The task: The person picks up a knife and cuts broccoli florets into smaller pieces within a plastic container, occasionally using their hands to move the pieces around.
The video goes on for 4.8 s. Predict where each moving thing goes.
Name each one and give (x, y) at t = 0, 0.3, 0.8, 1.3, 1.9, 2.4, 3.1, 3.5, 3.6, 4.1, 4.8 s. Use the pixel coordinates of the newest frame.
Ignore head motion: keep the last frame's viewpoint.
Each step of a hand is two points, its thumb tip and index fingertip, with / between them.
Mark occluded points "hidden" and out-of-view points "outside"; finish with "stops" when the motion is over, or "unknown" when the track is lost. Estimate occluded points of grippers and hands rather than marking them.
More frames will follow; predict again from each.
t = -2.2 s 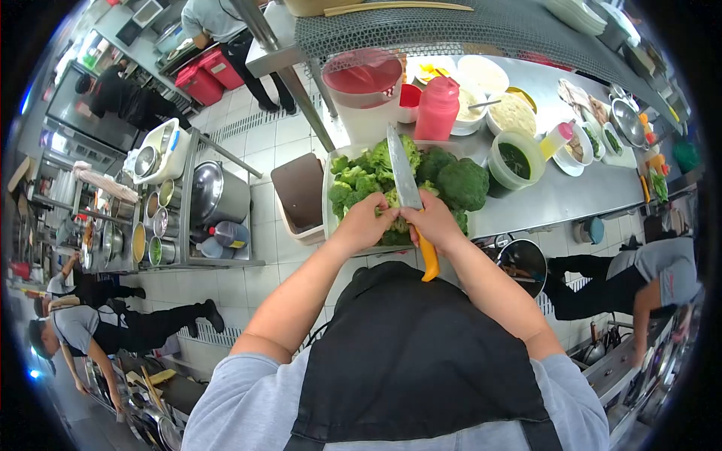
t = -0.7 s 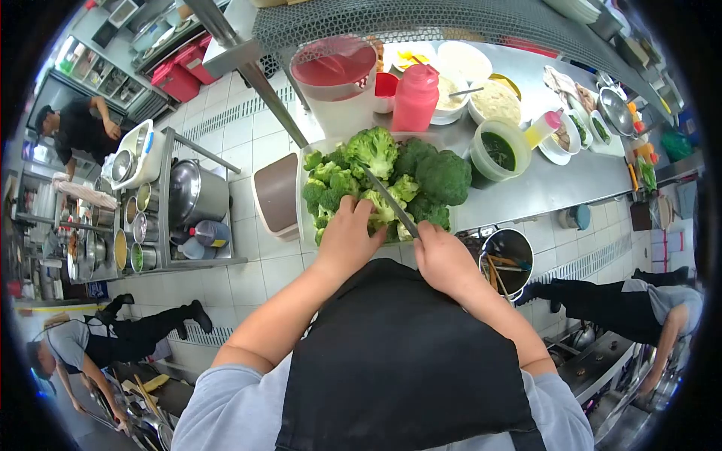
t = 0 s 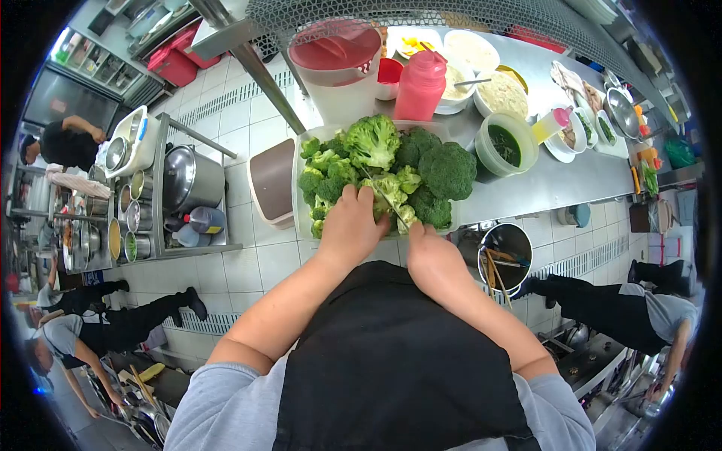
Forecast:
chef's knife with orange handle: (395, 211) (384, 200) (398, 204) (385, 219) (382, 220) (373, 211) (442, 201) (458, 212) (465, 211) (426, 203) (426, 186)
large light-green broccoli head: (371, 141) (371, 141) (371, 141) (371, 141) (371, 141) (371, 141) (371, 141) (385, 138) (380, 127) (292, 150) (318, 180)
small broccoli cluster: (385, 194) (382, 192) (367, 195) (364, 197) (359, 197) (355, 203) hidden hidden hidden hidden hidden
left hand: (384, 218)/(369, 202) (379, 218)/(365, 198) (354, 210)/(356, 179) (354, 217)/(353, 204) (347, 214)/(350, 203) (345, 215)/(347, 204) (392, 201)/(387, 174) (390, 163)/(385, 121) (387, 150)/(373, 106) (274, 157)/(265, 122) (313, 201)/(306, 157)
right hand: (419, 249)/(420, 235) (406, 228)/(406, 216) (416, 234)/(418, 223) (410, 249)/(410, 233) (410, 251)/(408, 239) (391, 234)/(391, 223) (453, 224)/(456, 212) (461, 236)/(466, 227) (468, 238)/(472, 229) (437, 232)/(437, 223) (446, 210)/(444, 201)

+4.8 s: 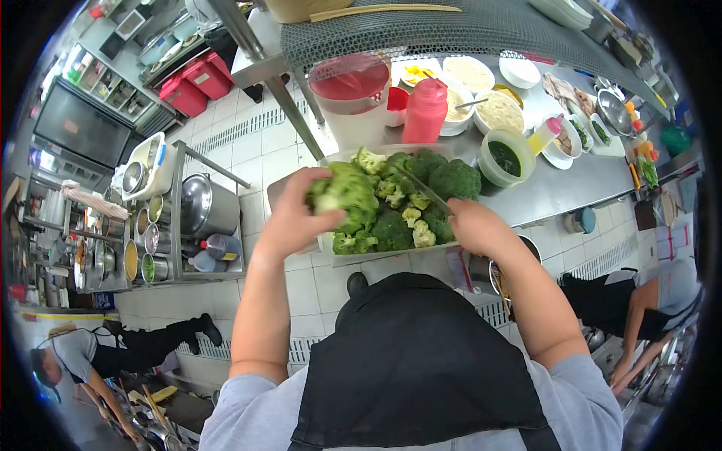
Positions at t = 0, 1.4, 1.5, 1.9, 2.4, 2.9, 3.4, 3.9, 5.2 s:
chef's knife with orange handle: (437, 201) (420, 229) (415, 228) (425, 233) (428, 228) (395, 195) (427, 201) (409, 216) (421, 196)
large light-green broccoli head: (343, 197) (384, 196) (385, 196) (385, 197) (384, 195) (382, 197) (388, 195) (389, 201) (388, 207)
left hand: (339, 215)/(330, 178) (371, 220)/(382, 201) (370, 221)/(380, 201) (368, 221)/(379, 199) (391, 215)/(369, 201) (391, 215)/(370, 200) (385, 212)/(371, 195) (389, 219)/(371, 206) (377, 207)/(370, 183)
right hand: (457, 220)/(454, 213) (448, 260)/(444, 247) (442, 261)/(439, 248) (450, 259)/(447, 251) (446, 255)/(451, 249) (413, 220)/(412, 214) (436, 218)/(440, 213) (427, 239)/(428, 232) (431, 211)/(436, 207)

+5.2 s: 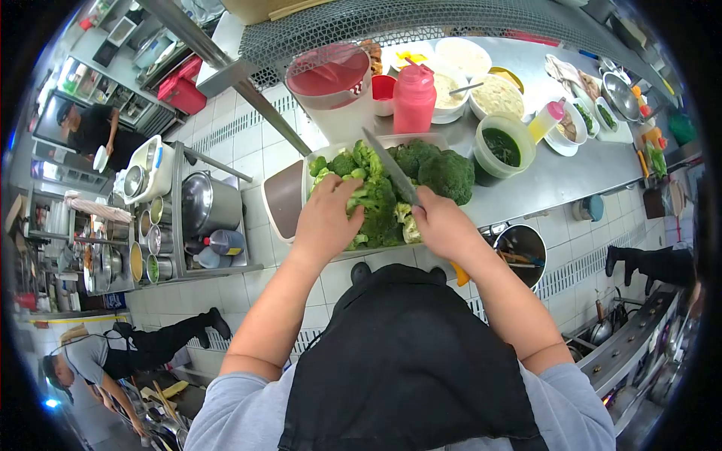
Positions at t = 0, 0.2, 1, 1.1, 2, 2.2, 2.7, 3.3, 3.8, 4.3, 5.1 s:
chef's knife with orange handle: (407, 192) (400, 204) (440, 200) (463, 215) (434, 215) (410, 215) (385, 195) (382, 202) (410, 183) (388, 204) (405, 184)
left hand: (360, 205)/(352, 181) (363, 208)/(357, 193) (267, 210)/(267, 215) (293, 217)/(294, 221) (364, 210)/(367, 187) (375, 209)/(366, 193) (363, 203)/(353, 189) (370, 222)/(366, 204) (355, 213)/(347, 200) (366, 209)/(348, 206) (356, 218)/(341, 195)
right hand: (417, 207)/(424, 202) (407, 215)/(411, 210) (441, 221)/(441, 213) (459, 235)/(458, 231) (439, 240)/(445, 236) (423, 235)/(428, 229) (392, 207)/(393, 198) (408, 231)/(410, 222) (417, 197)/(421, 193) (406, 230)/(411, 222) (414, 202)/(420, 196)

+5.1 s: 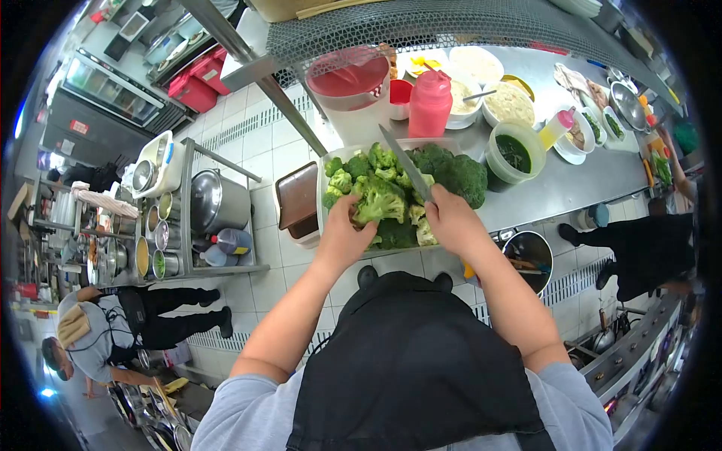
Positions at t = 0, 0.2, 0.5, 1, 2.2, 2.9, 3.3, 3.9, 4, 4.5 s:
chef's knife with orange handle: (421, 187) (406, 215) (404, 222) (387, 210) (456, 224) (450, 217) (427, 210) (411, 204) (417, 201) (457, 200)
large light-green broccoli head: (379, 201) (385, 206) (390, 203) (396, 201) (397, 205) (397, 205) (389, 204) stops
brown swing lid of trash bin: (297, 197) (297, 197) (297, 197) (297, 197) (278, 181) (295, 198) stops
left hand: (372, 218)/(358, 196) (374, 229)/(359, 208) (376, 230)/(363, 209) (379, 235)/(371, 213) (289, 193)/(282, 190) (377, 195)/(375, 174) (385, 219)/(370, 204) (370, 236)/(362, 231) (364, 216)/(355, 213) (389, 207)/(384, 194)
right hand: (429, 205)/(435, 199) (425, 236)/(429, 224) (433, 252)/(434, 241) (415, 238)/(415, 230) (455, 248)/(466, 249) (457, 240)/(470, 244) (431, 224)/(439, 225) (410, 206)/(407, 207) (415, 208)/(411, 208) (456, 207)/(445, 201)

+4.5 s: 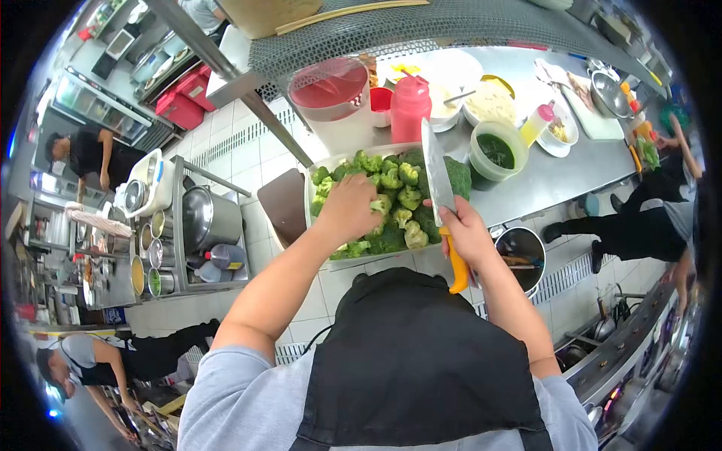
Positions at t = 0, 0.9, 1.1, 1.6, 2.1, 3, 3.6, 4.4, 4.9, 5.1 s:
chef's knife with orange handle: (442, 201) (410, 194) (412, 194) (434, 190) (417, 216) (411, 240) (408, 201) (387, 232) (392, 238) (373, 222)
large light-green broccoli head: (377, 204) (386, 216) (387, 216) (397, 215) (388, 211) (382, 215) (365, 220) (359, 217) (355, 215) (352, 208)
left hand: (375, 212)/(371, 200) (396, 233)/(374, 203) (400, 232)/(378, 210) (369, 206)/(349, 185) (385, 233)/(375, 206) (377, 239)/(370, 218) (362, 238)/(361, 213) (365, 235)/(355, 219) (362, 232)/(353, 214) (362, 231)/(354, 212)
right hand: (441, 208)/(431, 203) (397, 216)/(404, 194) (399, 214)/(405, 194) (422, 207)/(427, 195) (432, 239)/(437, 233) (436, 268)/(438, 258) (421, 221)/(427, 218) (411, 257)/(412, 249) (421, 265)/(420, 257) (395, 243)/(394, 238)

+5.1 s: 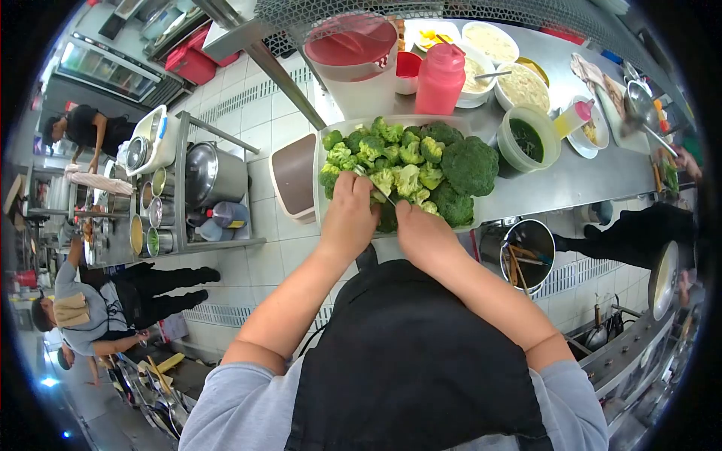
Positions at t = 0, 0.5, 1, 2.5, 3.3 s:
chef's knife with orange handle: (387, 197) (429, 180) (475, 212) (470, 210) (414, 181)
large light-green broccoli head: (365, 180) (340, 169) hidden hidden hidden
medium broccoli head with stalk: (387, 219) (387, 219) (407, 219) (389, 183) (385, 166)
left hand: (374, 206)/(367, 185) (344, 180)/(342, 158) (393, 222)/(406, 201) (376, 182)/(365, 165) (394, 184)/(357, 151)
right hand: (408, 223)/(408, 217) (440, 206)/(446, 201) (480, 232)/(485, 231) (470, 231)/(475, 234) (422, 199)/(431, 200)

